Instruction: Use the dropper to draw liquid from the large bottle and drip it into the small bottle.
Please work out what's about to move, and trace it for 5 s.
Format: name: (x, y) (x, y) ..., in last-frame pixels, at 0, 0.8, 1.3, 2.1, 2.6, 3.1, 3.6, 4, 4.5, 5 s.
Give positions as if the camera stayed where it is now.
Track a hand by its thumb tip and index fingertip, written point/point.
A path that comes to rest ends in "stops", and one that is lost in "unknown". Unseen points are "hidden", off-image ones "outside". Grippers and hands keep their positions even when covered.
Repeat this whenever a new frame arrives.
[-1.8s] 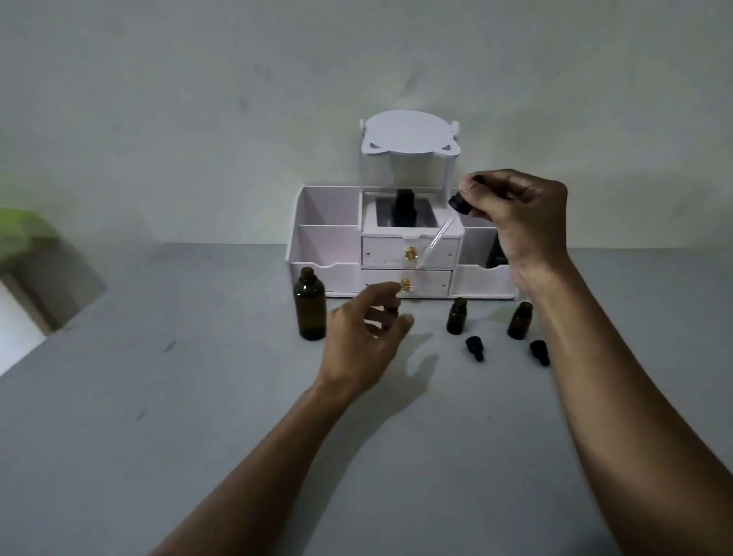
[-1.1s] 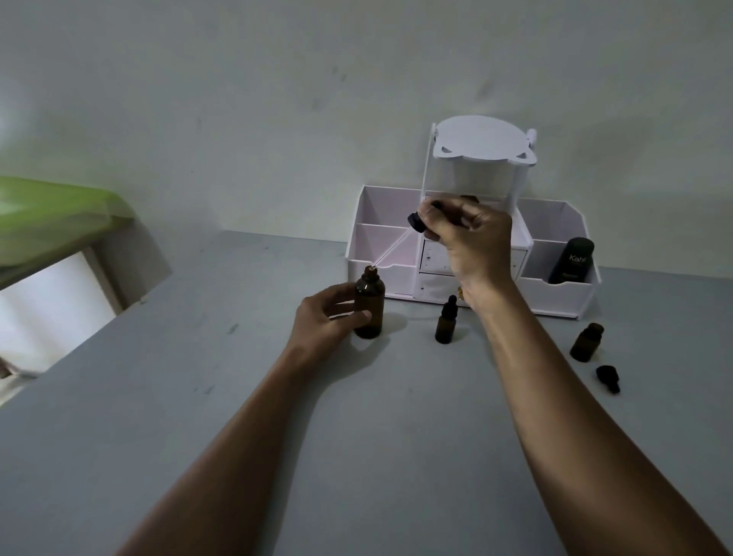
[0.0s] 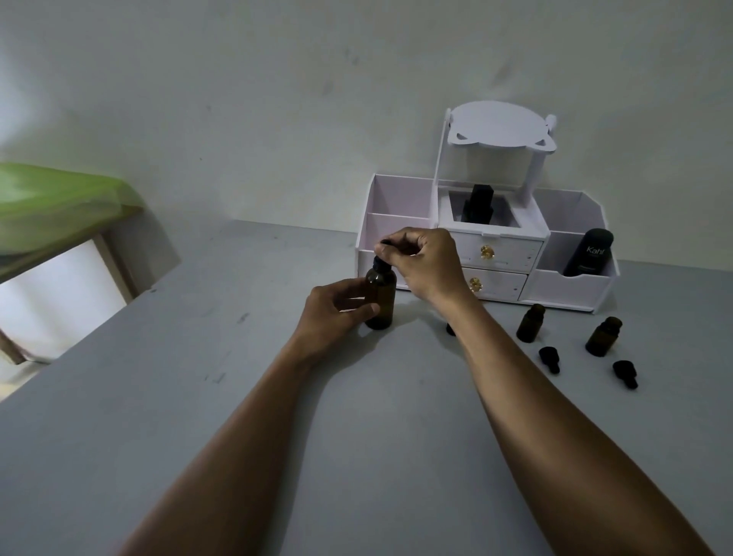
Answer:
large glass dropper with black cap: (383, 260) (420, 166) (596, 205) (584, 248) (578, 252) (574, 255) (578, 193) (459, 192) (419, 209) (380, 265)
left hand: (375, 307)/(370, 278) (379, 267)/(365, 249) (545, 318)/(531, 286) (542, 334)/(525, 301) (533, 333)/(531, 308) (532, 332)/(532, 309) (503, 319)/(494, 288) (369, 282)/(349, 252) (378, 304)/(374, 272) (376, 304)/(374, 274)
right hand: (381, 245)/(381, 243) (422, 147)/(423, 144) (601, 184)/(601, 182) (585, 233)/(588, 228) (578, 236)/(577, 237) (571, 238)/(572, 237) (589, 164)/(588, 164) (465, 179)/(469, 173) (420, 196)/(421, 188) (375, 250)/(378, 242)

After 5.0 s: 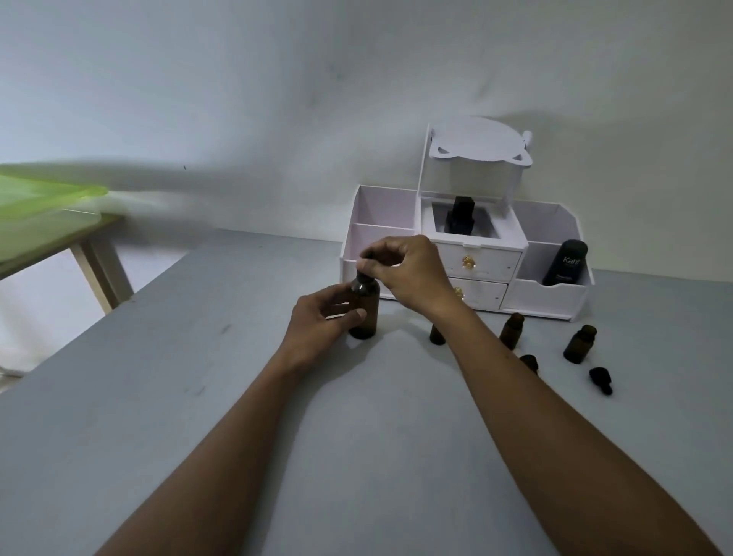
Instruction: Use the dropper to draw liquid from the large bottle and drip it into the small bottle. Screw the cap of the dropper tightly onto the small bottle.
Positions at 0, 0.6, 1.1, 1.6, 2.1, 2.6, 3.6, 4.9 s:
small black dropper cap: (529, 362) (529, 362) (542, 361) (542, 291) (521, 312) stops
left hand: (361, 314)/(359, 284) (414, 323)/(413, 305) (510, 341)/(500, 312) (522, 342)/(502, 307) (520, 341)/(523, 325) (516, 342)/(517, 321) (515, 342)/(522, 323) (519, 342)/(515, 317)
right hand: (360, 261)/(363, 253) (530, 342)/(508, 326) (538, 366)/(524, 355) (542, 290)/(547, 281) (513, 313)/(523, 304) (526, 315)/(528, 296) (516, 316)/(524, 302) (518, 315)/(526, 304)

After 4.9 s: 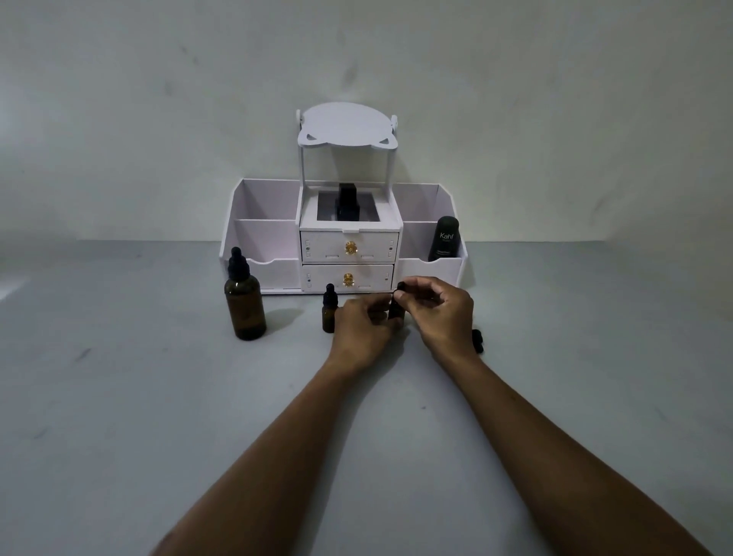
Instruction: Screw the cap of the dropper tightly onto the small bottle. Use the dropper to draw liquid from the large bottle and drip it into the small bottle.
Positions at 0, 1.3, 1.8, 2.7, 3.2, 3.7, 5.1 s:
large glass dropper with black cap: (238, 266) (241, 269) (242, 262) (460, 175) (500, 232) (489, 244) (413, 192)
left hand: (401, 318)/(397, 294) (242, 320)/(237, 287) (243, 320)/(236, 287) (437, 335)/(427, 309) (465, 313)/(438, 285) (464, 322)/(455, 299) (338, 299)/(333, 276)
right hand: (398, 292)/(405, 281) (235, 256)/(239, 250) (232, 248)/(236, 243) (463, 154)/(464, 150) (501, 217)/(501, 216) (488, 232)/(489, 231) (416, 176)/(419, 174)

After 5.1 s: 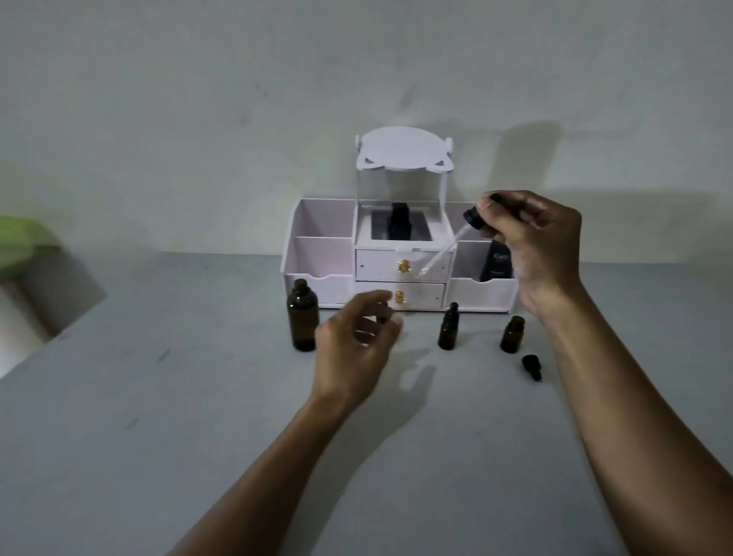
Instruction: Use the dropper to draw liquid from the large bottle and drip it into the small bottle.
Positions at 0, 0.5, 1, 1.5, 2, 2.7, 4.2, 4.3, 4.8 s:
large glass dropper with black cap: (475, 217) (352, 226) (322, 234) (303, 284) (303, 285) (352, 175) (559, 269) (557, 269) (550, 275)
left hand: (396, 319)/(391, 295) (292, 318)/(280, 290) (303, 329)/(299, 298) (301, 326)/(296, 298) (301, 327)/(296, 298) (311, 310)/(307, 291) (513, 344)/(519, 326) stops
right hand: (478, 201)/(482, 200) (356, 215)/(358, 213) (324, 223)/(324, 219) (296, 271)/(298, 265) (300, 269)/(302, 264) (355, 158)/(355, 159) (562, 254)/(558, 257) (560, 255)/(557, 257) (552, 261)/(552, 263)

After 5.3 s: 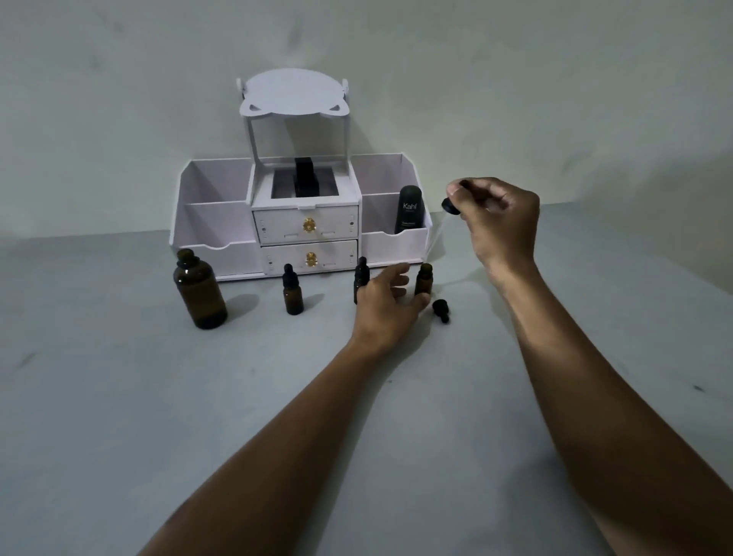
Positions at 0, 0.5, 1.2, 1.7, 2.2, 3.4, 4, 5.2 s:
large glass dropper with black cap: (451, 205) (330, 160) (212, 191) (181, 224) (185, 256) (251, 95) (461, 183) (451, 219)
left hand: (428, 294)/(406, 264) (232, 272)/(220, 249) (180, 299)/(176, 276) (198, 306)/(184, 275) (198, 303)/(184, 274) (232, 267)/(226, 255) (425, 300)/(402, 271) (428, 289)/(427, 269)
right hand: (453, 187)/(451, 191) (331, 139)/(333, 137) (213, 175)/(216, 171) (173, 209)/(177, 206) (176, 236)/(181, 235) (246, 67)/(247, 64) (461, 162)/(462, 164) (451, 202)/(451, 210)

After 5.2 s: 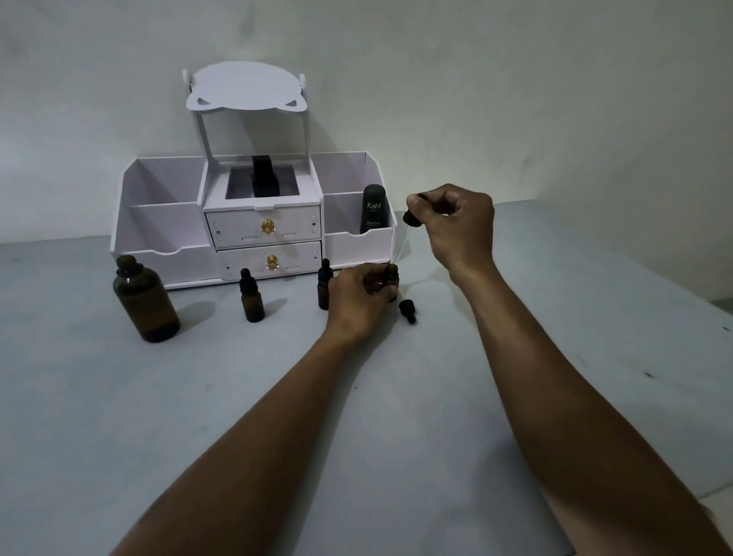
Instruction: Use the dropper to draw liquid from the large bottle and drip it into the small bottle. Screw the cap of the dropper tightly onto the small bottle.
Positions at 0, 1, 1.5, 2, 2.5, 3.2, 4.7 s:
large glass dropper with black cap: (413, 217) (189, 165) (143, 191) (111, 238) (126, 257) stops
small black dropper cap: (408, 311) (408, 311) (408, 311) (408, 311) (408, 311) (409, 310) (395, 262)
left hand: (394, 289)/(392, 268) (87, 294)/(56, 265) (128, 309)/(116, 282) (140, 312)/(127, 281) (122, 305)/(90, 271) (385, 318)/(377, 288) (392, 293)/(398, 272)
right hand: (413, 199)/(413, 207) (190, 147)/(196, 143) (142, 172)/(141, 165) (91, 225)/(99, 217) (212, 248)/(212, 224) (418, 317)/(402, 314) (389, 263)/(394, 246)

